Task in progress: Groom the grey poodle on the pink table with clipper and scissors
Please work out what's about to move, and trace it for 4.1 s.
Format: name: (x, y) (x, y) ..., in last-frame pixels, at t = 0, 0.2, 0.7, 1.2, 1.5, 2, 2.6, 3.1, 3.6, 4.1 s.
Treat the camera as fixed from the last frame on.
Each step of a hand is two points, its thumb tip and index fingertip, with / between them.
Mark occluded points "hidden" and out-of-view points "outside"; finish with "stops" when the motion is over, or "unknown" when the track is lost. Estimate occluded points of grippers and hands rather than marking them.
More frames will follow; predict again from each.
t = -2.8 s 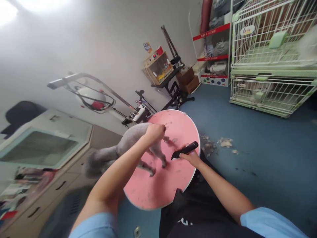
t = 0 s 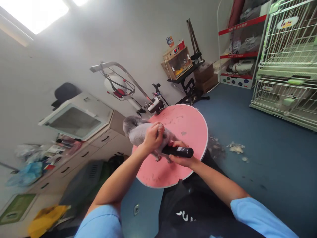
black and white hair clipper: (178, 151) (184, 152) (182, 141) (176, 149) (171, 152) (181, 133) (177, 131) (176, 163) (168, 167) (173, 162)
grey poodle: (142, 134) (142, 134) (143, 134) (144, 133) (145, 132) (147, 132) (147, 133) (149, 132) (152, 133) (152, 133)
left hand: (162, 126)/(162, 134) (163, 126)/(163, 134) (164, 128)/(164, 135) (165, 129)/(165, 136) (163, 132)/(163, 139) (156, 143)/(159, 150) (158, 142)/(160, 148) (158, 140)/(160, 148) (157, 143)/(158, 152) (158, 146)/(160, 153)
right hand: (170, 156)/(172, 147) (174, 157)/(178, 149) (178, 148)/(178, 140) (174, 155)/(174, 150) (169, 159)/(170, 156) (175, 138)/(177, 131) (175, 138)/(172, 133) (173, 162)/(171, 155) (170, 164)/(163, 156) (175, 162)/(171, 156)

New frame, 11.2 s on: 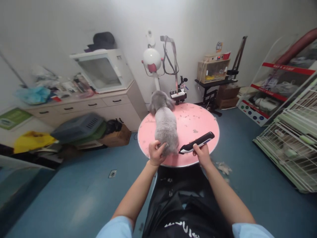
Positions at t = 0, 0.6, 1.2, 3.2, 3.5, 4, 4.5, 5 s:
black and white hair clipper: (197, 143) (196, 132) (184, 129) (185, 123) (182, 124) (168, 129) (157, 127) (176, 121)
grey poodle: (165, 124) (166, 123) (165, 122) (164, 124) (164, 124) (162, 123) (157, 121) (162, 124)
left hand: (167, 149)/(166, 143) (159, 144)/(163, 145) (158, 141)/(161, 142) (170, 150)/(171, 149) (170, 151)/(171, 150) (168, 151)/(171, 152) (169, 152)/(170, 154) (166, 151)/(169, 151)
right hand: (193, 143)/(191, 145) (187, 135)/(190, 136) (175, 136)/(179, 133) (174, 134)/(182, 129) (170, 135)/(178, 129) (162, 140)/(169, 130) (153, 137)/(159, 128) (166, 132)/(173, 126)

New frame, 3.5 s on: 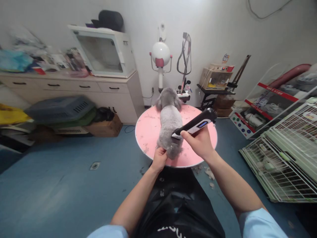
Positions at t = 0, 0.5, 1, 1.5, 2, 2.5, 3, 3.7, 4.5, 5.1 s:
black and white hair clipper: (194, 125) (179, 128) (168, 124) (188, 121) (189, 136) (194, 136) (198, 139) (198, 152) (206, 147) (191, 119)
grey poodle: (170, 122) (168, 120) (164, 118) (168, 122) (168, 123) (168, 123) (169, 123) (170, 122) (170, 126) (170, 120)
left hand: (173, 150)/(173, 149) (172, 150)/(173, 152) (173, 152)/(171, 154) (169, 150)/(170, 150) (170, 148)/(170, 148) (168, 146)/(168, 149) (168, 147)/(167, 149) (161, 143)/(166, 134) (153, 176)/(152, 174) (169, 128)/(167, 125)
right hand: (180, 134)/(188, 129) (171, 138)/(179, 129) (162, 134)/(170, 125) (177, 131)/(183, 126) (179, 141)/(180, 136) (185, 141)/(184, 137) (186, 142)/(187, 138) (193, 155)/(192, 153) (200, 149)/(200, 148) (177, 127)/(186, 123)

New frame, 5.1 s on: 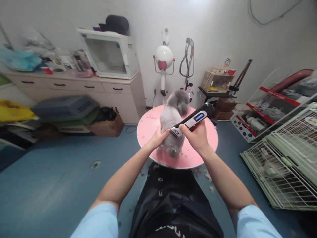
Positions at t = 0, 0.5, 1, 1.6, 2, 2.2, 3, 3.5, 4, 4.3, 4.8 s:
black and white hair clipper: (192, 120) (206, 145) (200, 148) (196, 149) (193, 148) (188, 151) (201, 143) (192, 153) (187, 157) (202, 160) (202, 127)
grey poodle: (171, 122) (171, 125) (171, 124) (170, 124) (170, 124) (170, 123) (172, 123) (172, 124) (170, 124) (171, 125) (180, 122)
left hand: (170, 129)/(169, 126) (160, 139)/(160, 142) (173, 152)/(170, 155) unknown
right hand: (178, 129)/(187, 124) (199, 142)/(203, 140) (193, 147)/(198, 142) (186, 149)/(194, 144) (183, 148)/(192, 144) (184, 155)/(188, 146) (188, 146)/(195, 140) (182, 156)/(185, 148) (181, 161)/(181, 155) (200, 158)/(200, 156) (193, 136)/(198, 134)

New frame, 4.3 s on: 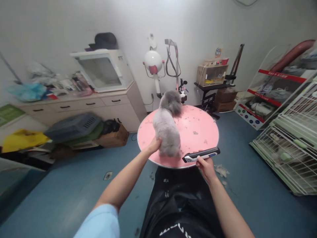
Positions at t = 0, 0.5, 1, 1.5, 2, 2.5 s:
black and white hair clipper: (202, 155) (192, 124) (179, 143) (187, 161) (199, 158) (175, 148)
grey poodle: (166, 126) (174, 121) (175, 122) (176, 125) (178, 123) (180, 121)
left hand: (165, 134)/(165, 135) (177, 129)/(181, 137) (176, 129)/(182, 132) (175, 128)/(181, 132) unknown
right hand: (198, 154)/(199, 152) (184, 134)/(189, 131) (177, 149)/(179, 143) (180, 162)/(181, 156) (188, 156)/(190, 150) (169, 149)/(170, 139)

